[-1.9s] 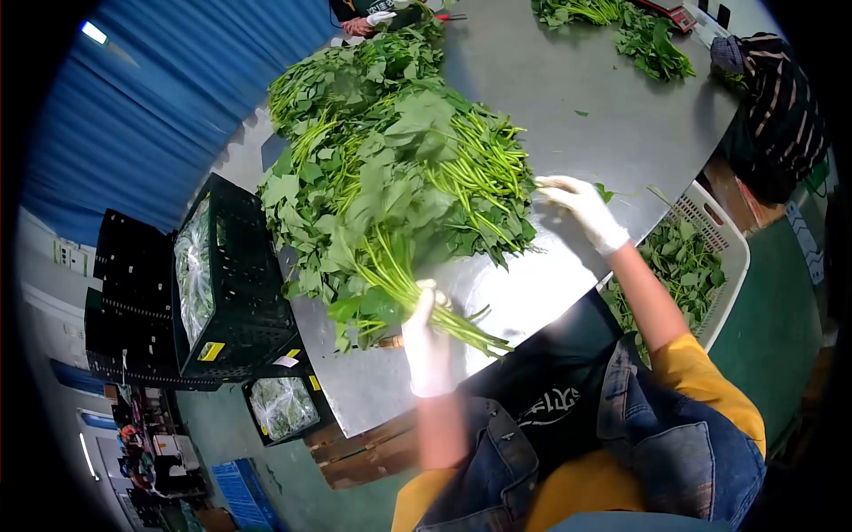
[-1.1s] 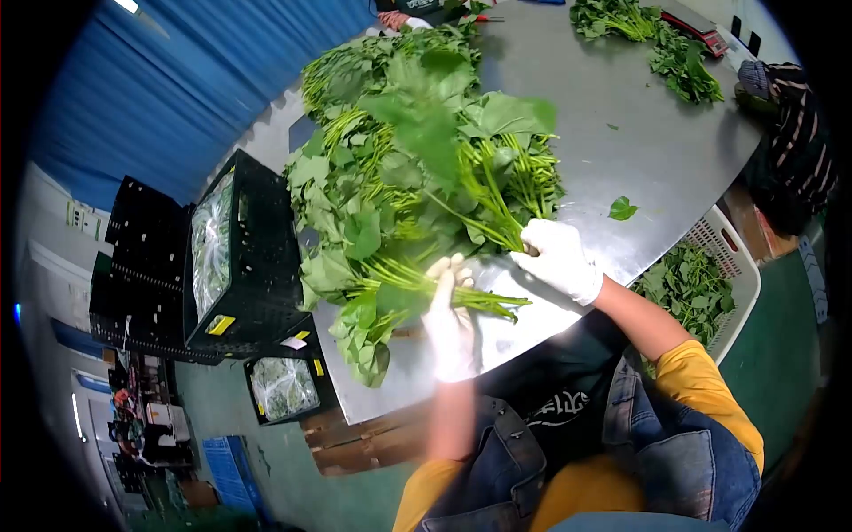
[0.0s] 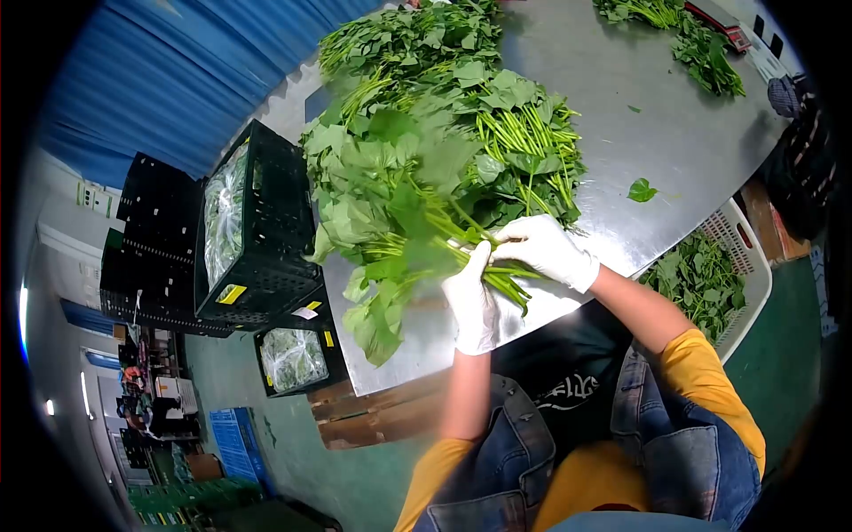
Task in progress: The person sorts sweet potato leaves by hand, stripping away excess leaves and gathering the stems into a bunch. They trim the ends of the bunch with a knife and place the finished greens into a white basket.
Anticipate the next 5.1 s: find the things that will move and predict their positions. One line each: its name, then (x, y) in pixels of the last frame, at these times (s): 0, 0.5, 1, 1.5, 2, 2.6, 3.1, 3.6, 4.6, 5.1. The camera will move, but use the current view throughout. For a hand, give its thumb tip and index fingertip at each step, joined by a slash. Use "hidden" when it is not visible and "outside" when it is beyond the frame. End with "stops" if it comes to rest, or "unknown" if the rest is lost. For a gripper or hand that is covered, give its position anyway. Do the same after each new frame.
bunch of sweet potato stems: (413, 239) (375, 272) (431, 241) (573, 198) (571, 215) (568, 237) (535, 229) (300, 306) (419, 258) (458, 226)
leafy sweet potato sprig: hidden hidden hidden hidden hidden hidden hidden hidden (591, 78) (510, 143)
left hand: (486, 244)/(471, 233) (415, 252)/(421, 243) (478, 253)/(483, 240) (571, 223)/(573, 219) unknown
right hand: (499, 257)/(493, 241) (648, 168)/(636, 164) (525, 270)/(519, 268) (657, 288)/(645, 276) unknown

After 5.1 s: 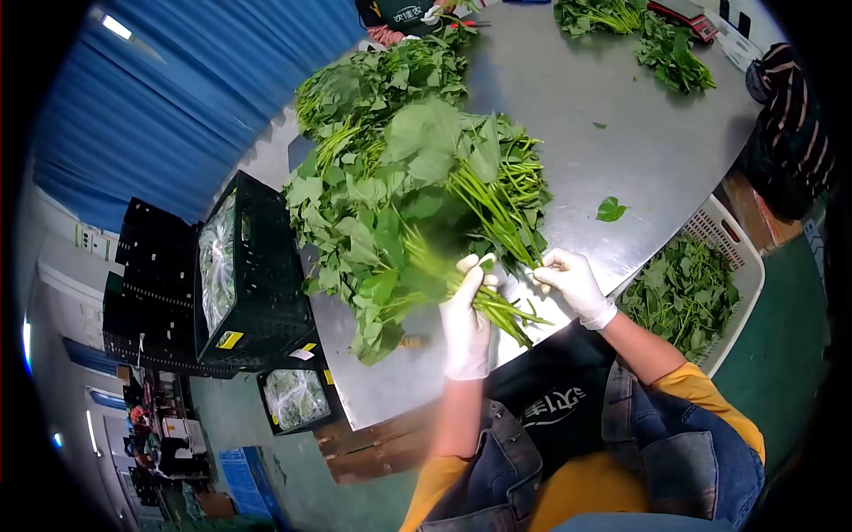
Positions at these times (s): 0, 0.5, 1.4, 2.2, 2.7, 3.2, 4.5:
bunch of sweet potato stems: (419, 273) (423, 283) (423, 279) (371, 302) (419, 263) (421, 261) (388, 281)
leafy sweet potato sprig: (466, 186) (446, 238) hidden hidden hidden hidden hidden
left hand: (478, 272)/(472, 260) (488, 279)/(480, 265) (463, 270)/(472, 265) (428, 294)/(422, 288) (465, 271)/(461, 259) (487, 283)/(474, 270) (449, 280)/(442, 269)
right hand: (535, 274)/(537, 273) (529, 299)/(528, 283) (599, 265)/(589, 260) (527, 191)/(520, 180) (526, 297)/(515, 281) (528, 279)/(520, 279) (524, 250)/(508, 243)

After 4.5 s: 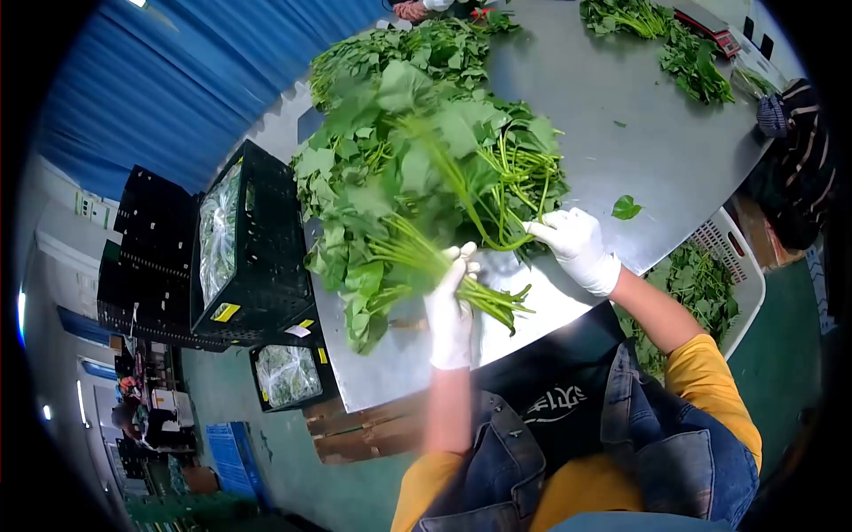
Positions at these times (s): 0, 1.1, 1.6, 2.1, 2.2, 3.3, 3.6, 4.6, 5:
bunch of sweet potato stems: (399, 259) (424, 257) (401, 266) (385, 285) (385, 284) (401, 245) (414, 251) (365, 283) (395, 274)
leafy sweet potato sprig: (453, 173) (466, 227) hidden hidden hidden hidden hidden hidden hidden
leafy sweet potato sprig: hidden hidden hidden hidden hidden hidden hidden (470, 149) (436, 230)
left hand: (464, 262)/(457, 251) (498, 285)/(487, 266) (443, 283)/(433, 260) (424, 296)/(424, 277) (444, 282)/(443, 272) (478, 279)/(467, 260) (492, 278)/(483, 262) (427, 286)/(414, 274) (445, 271)/(449, 263)
right hand: (545, 238)/(529, 229) (546, 266)/(544, 285) (614, 205)/(584, 195) (531, 172)/(528, 167) (533, 193)/(525, 184) (519, 297)/(502, 282) (490, 264)/(477, 242) (509, 180)/(513, 177) (530, 279)/(524, 269)

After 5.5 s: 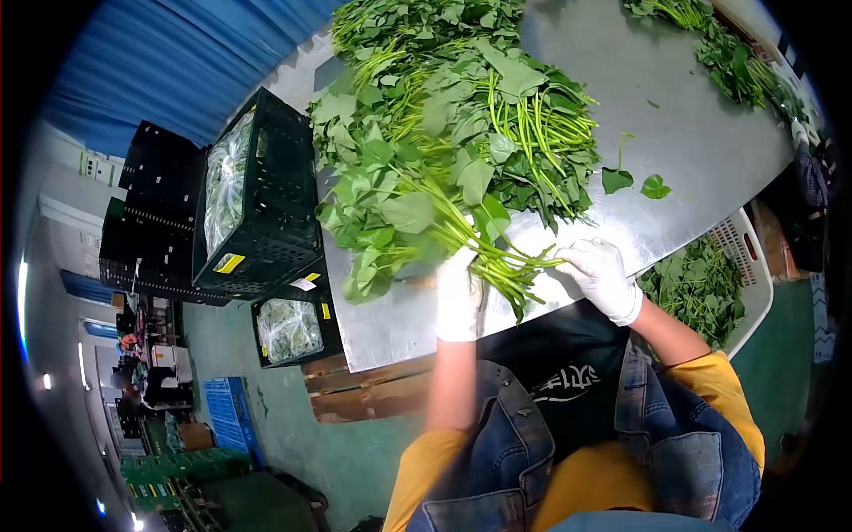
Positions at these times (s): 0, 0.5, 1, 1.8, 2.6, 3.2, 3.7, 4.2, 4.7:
bunch of sweet potato stems: (419, 229) (432, 220) (445, 218) (445, 215) (435, 221) (424, 226) (435, 219) (447, 210) (477, 197)
leafy sweet potato sprig: (466, 219) (486, 201) hidden hidden hidden hidden hidden hidden hidden
left hand: (476, 243)/(477, 233) (490, 253)/(485, 237) (494, 248)/(492, 236) (517, 251)/(506, 233) (514, 243)/(505, 224) (484, 248)/(471, 224) (498, 241)/(487, 224) (514, 245)/(512, 226) (545, 238)/(539, 225)
right hand: (558, 268)/(558, 258) (566, 280)/(563, 270) (563, 288)/(564, 281) (540, 261)/(532, 222) (604, 251)/(592, 253) (569, 174)/(571, 160) (565, 214)/(560, 203) (550, 270)/(544, 256) (563, 207)/(552, 209)

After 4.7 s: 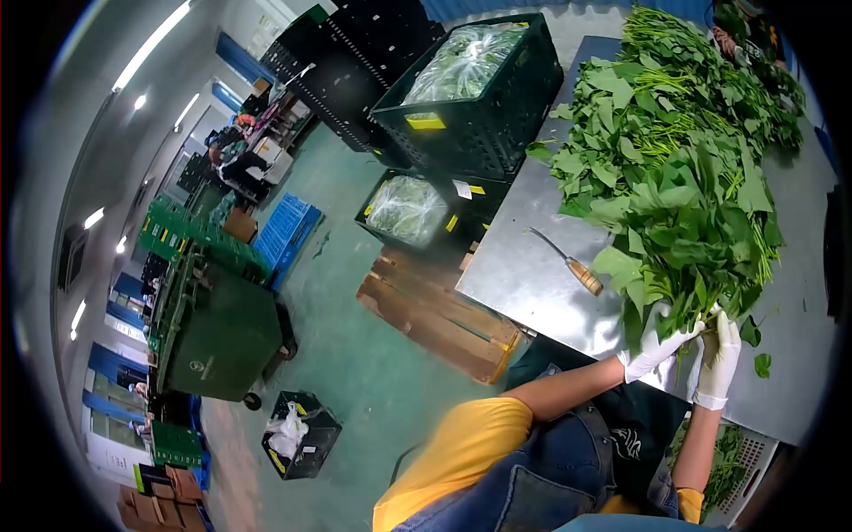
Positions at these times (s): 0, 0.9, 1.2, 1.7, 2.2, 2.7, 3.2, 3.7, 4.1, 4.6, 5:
bunch of sweet potato stems: (682, 253) (629, 232) (616, 239) (623, 235) (639, 237) (656, 251) (643, 235) (628, 230) (560, 217) (590, 223) (601, 224)
leafy sweet potato sprig: hidden hidden (744, 230) (775, 234) (690, 261) hidden hidden hidden hidden hidden hidden
leafy sweet potato sprig: hidden hidden hidden hidden hidden hidden hidden hidden (733, 186) (734, 177) (773, 179)
left hand: (699, 325)/(699, 312) (659, 283)/(662, 265) (640, 286)/(643, 276) (648, 282)/(650, 273) (662, 295)/(661, 279) (662, 313)/(665, 291) (665, 296)/(668, 273) (645, 272)/(645, 261) (597, 258)/(592, 237) (624, 266)/(622, 241) (634, 260)/(634, 250)
right hand: (724, 316)/(716, 310) (734, 365)/(745, 347) (724, 282)/(731, 282) (746, 282)/(744, 280) (671, 348)/(676, 335) (687, 321)/(681, 311) (735, 366)/(729, 363) (751, 379)/(768, 359) (740, 242)/(737, 235) (720, 210)/(724, 205) (776, 266)/(766, 256)

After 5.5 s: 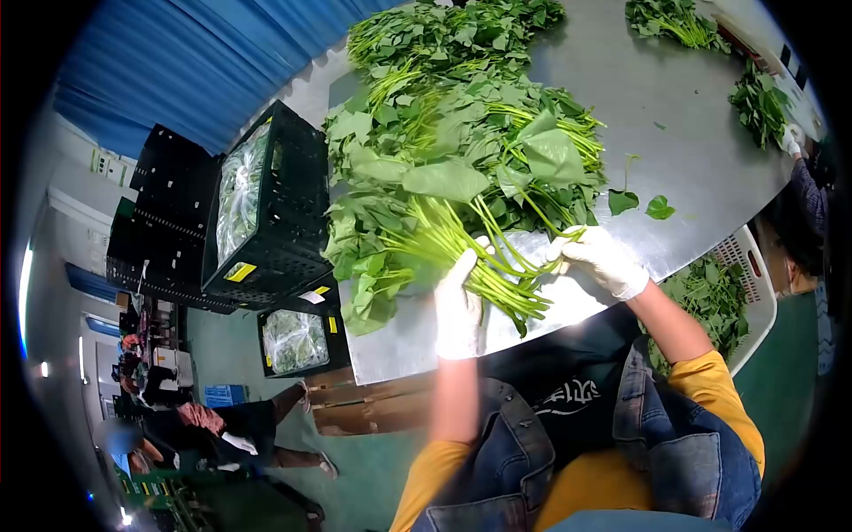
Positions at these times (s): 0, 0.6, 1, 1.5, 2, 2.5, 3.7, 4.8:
bunch of sweet potato stems: (426, 239) (478, 222) (400, 238) (425, 246) (398, 268) (413, 277) (465, 228) (416, 256)
leafy sweet potato sprig: hidden hidden hidden hidden (525, 116) (493, 223) hidden hidden
left hand: (482, 256)/(483, 244) (541, 271)/(532, 246) (450, 253)/(438, 235) (458, 258)/(456, 251) (440, 274)/(439, 263) (454, 271)/(455, 263) (524, 254)/(511, 245) (472, 272)/(464, 254)
right hand: (566, 248)/(555, 258) (546, 251)/(534, 238) (675, 276)/(672, 294) (624, 190)/(621, 170) (581, 134)/(580, 133) (572, 243)/(562, 233) (566, 256)/(556, 257) (732, 192)/(701, 168)

